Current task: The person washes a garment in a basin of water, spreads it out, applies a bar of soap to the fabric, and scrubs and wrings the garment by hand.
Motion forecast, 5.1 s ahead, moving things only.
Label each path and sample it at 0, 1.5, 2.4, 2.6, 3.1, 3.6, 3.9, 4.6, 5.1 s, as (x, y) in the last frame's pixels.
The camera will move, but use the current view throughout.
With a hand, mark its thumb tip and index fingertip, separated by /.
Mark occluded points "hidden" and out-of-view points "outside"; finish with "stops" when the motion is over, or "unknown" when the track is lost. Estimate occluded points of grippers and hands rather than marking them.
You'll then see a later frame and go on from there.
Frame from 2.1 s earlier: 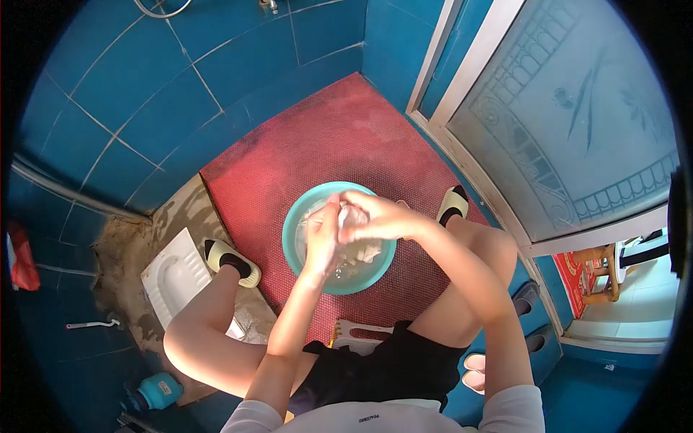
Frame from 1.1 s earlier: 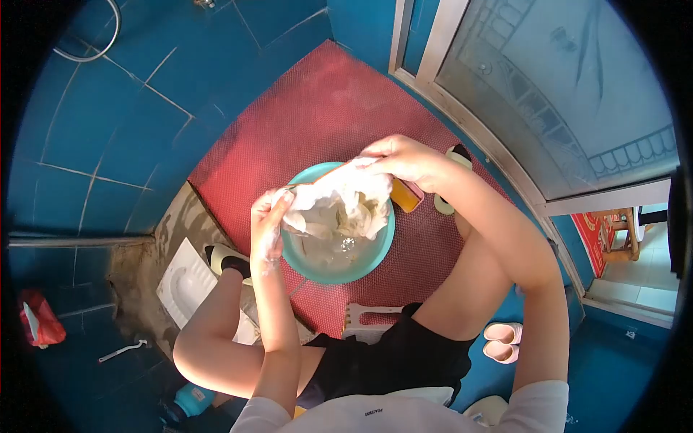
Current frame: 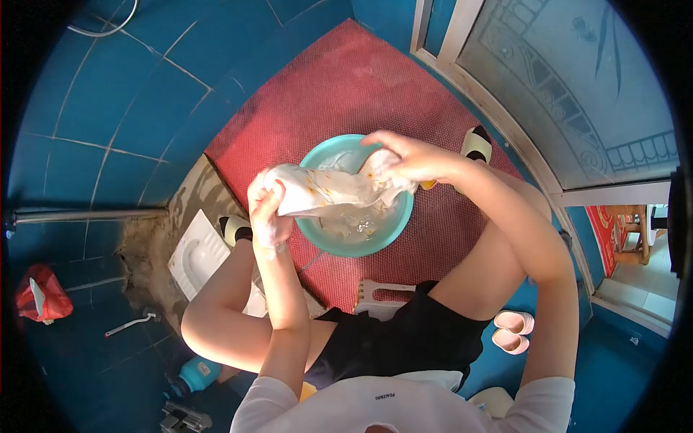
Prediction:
white floral garment: (338, 187) (382, 144) (391, 149) (390, 166) (349, 188) (341, 197) (318, 184) (300, 191) (302, 166)
left hand: (275, 186)/(282, 170) (324, 203)/(327, 196) (270, 171)/(261, 171) (284, 168)/(279, 170) (256, 170)/(254, 168) (260, 162)/(269, 148) (251, 169)/(255, 155) (229, 233)/(226, 205) (205, 196)/(209, 151)
right hand: (379, 175)/(363, 153) (417, 61)/(402, 64) (513, 60)/(483, 53) (432, 86)/(416, 87) (352, 234)/(354, 233) (398, 174)/(391, 169) (382, 188)/(379, 184) (340, 184)/(321, 171) (366, 101)/(362, 106)

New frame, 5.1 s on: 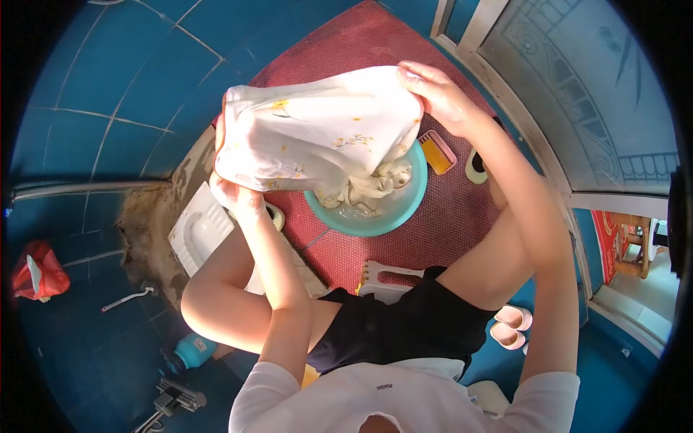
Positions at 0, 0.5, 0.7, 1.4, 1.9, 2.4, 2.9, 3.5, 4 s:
white floral garment: (325, 135) (367, 135) (372, 132) (334, 128) (329, 122) (318, 137) (323, 143) (318, 156) (341, 124)
left hand: (217, 162)/(223, 115) (308, 130)/(333, 129) (329, 133)/(349, 132) (240, 127)/(249, 119) (223, 129)/(236, 126) (201, 142)/(212, 135) (190, 152)/(197, 142) (181, 159)/(193, 142) (200, 143)/(209, 132)
right hand: (398, 75)/(391, 80) (394, 70)/(380, 72) (386, 73)/(371, 74) (396, 52)/(390, 54) (401, 47)/(393, 43) (397, 83)/(390, 78) (403, 112)/(405, 113) (411, 127)/(403, 123) (503, 53)/(465, 32)

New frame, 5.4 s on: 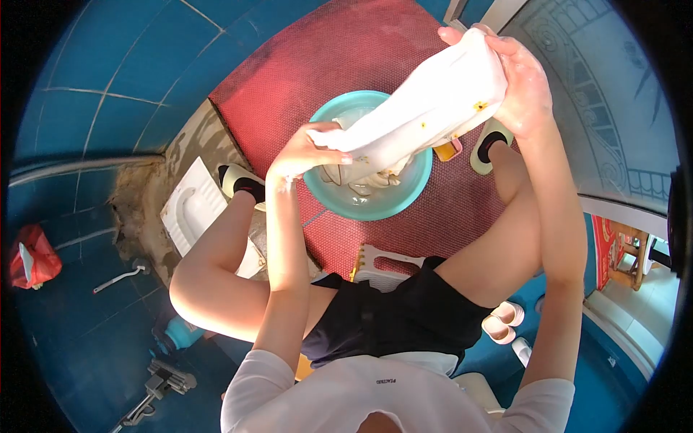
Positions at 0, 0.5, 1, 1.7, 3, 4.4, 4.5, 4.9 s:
white floral garment: (417, 117) (405, 127) (382, 143) (391, 152) (379, 144) (366, 159) (366, 160) (369, 140)
yellow bar of soap: (445, 150) (445, 150) (445, 150) (445, 150) (439, 134) (450, 119) (445, 120) (430, 106)
left hand: (344, 157)/(343, 128) (313, 115)/(340, 101) (346, 128)/(344, 99) (389, 143)/(390, 127) (354, 143)/(365, 134) (365, 142)/(372, 137) (363, 137)/(375, 134) (348, 115)/(357, 101)
right hand: (503, 38)/(472, 33) (496, 63)/(479, 60) (426, 127)/(424, 114) (406, 127)/(401, 122) (440, 143)/(445, 139) (452, 121)/(415, 99) (444, 126)/(412, 101) (418, 114)/(419, 93)

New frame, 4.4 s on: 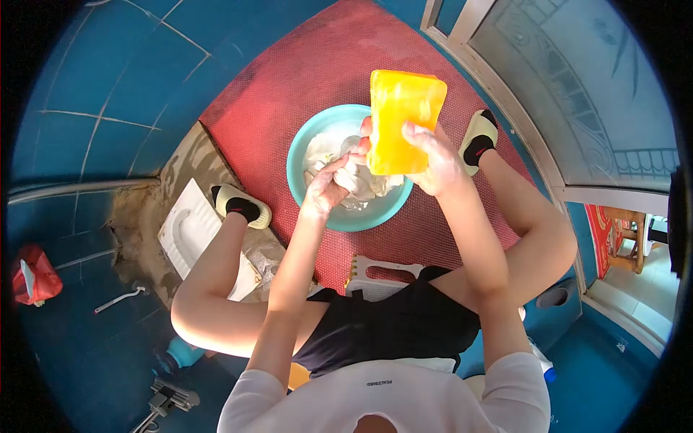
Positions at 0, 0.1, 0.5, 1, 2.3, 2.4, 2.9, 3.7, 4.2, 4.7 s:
white floral garment: (346, 171) (346, 171) (345, 151) (350, 148) (337, 170) (333, 165) (383, 162) (375, 162) (333, 159) (354, 168)
yellow bar of soap: (404, 121) (400, 123) (396, 113) (396, 110) (333, 126) (341, 121) (324, 147) (314, 178) (389, 143) (390, 125)
left hand: (344, 154)/(351, 149) (342, 150)/(353, 145) (322, 130)/(332, 115) (325, 133)/(340, 111) (303, 141)/(334, 126) (298, 140)/(328, 126) (294, 146)/(318, 130) (296, 136)/(332, 121) (275, 125)/(330, 114) (336, 155)/(356, 153)
right hand: (412, 124)/(379, 108) (405, 129)/(376, 110) (387, 122)/(388, 102) (379, 128)/(395, 91) (318, 149)/(321, 112) (316, 151)/(319, 113) (311, 169)/(305, 133) (301, 191)/(297, 148) (415, 108)/(369, 107) (429, 86)/(368, 80)

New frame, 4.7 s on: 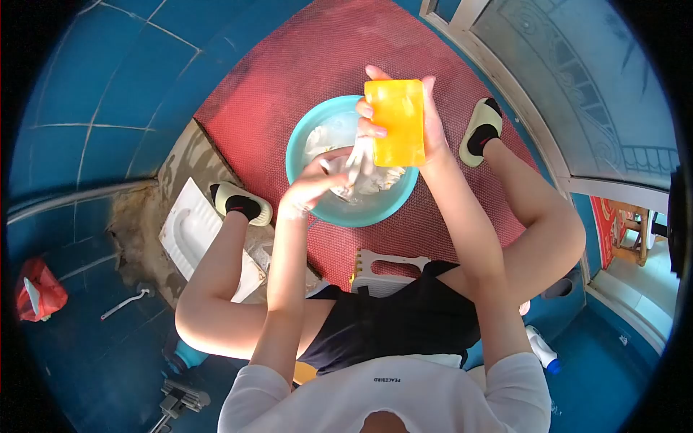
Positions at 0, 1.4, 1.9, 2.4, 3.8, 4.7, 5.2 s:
white floral garment: (357, 168) (352, 173) (383, 161) (357, 157) (336, 186) (311, 138) (294, 117)
yellow bar of soap: (395, 122) (345, 113) (325, 133) (444, 122) (421, 146) stops
left hand: (337, 154)/(358, 150) (320, 141)/(344, 126) (313, 141)/(335, 124) (328, 138)/(346, 132) (305, 148)/(328, 149) (263, 166)/(276, 144) (143, 102)/(192, 84)
right hand: (437, 79)/(370, 73) (316, 141)/(333, 90) (308, 150)/(318, 98) (442, 108)/(435, 105) (338, 191)/(318, 158) outside/(344, 12) outside/(380, 7)

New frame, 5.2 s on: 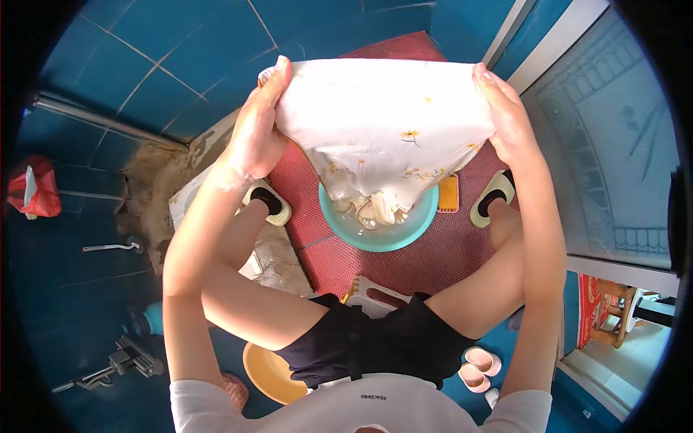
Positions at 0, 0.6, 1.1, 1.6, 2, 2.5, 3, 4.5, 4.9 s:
white floral garment: (381, 130) (375, 126) (374, 133) (377, 135) (377, 135) (391, 165) (352, 131) (371, 175) (390, 180)
left hand: (278, 63)/(313, 72) (293, 54)/(310, 65) (284, 63)/(309, 73) (287, 62)/(306, 72) (288, 65)/(313, 73) (404, 144)/(402, 131) (311, 50)/(322, 50) (380, 83)/(401, 96) (394, 94)/(404, 107)
right hand: (478, 71)/(458, 76) (502, 73)/(479, 80) (494, 73)/(469, 78) (495, 74)/(471, 79) (489, 76)/(467, 81) (422, 104)/(409, 109) (410, 129)/(399, 136) (371, 106)/(377, 112) (386, 99)/(393, 112)

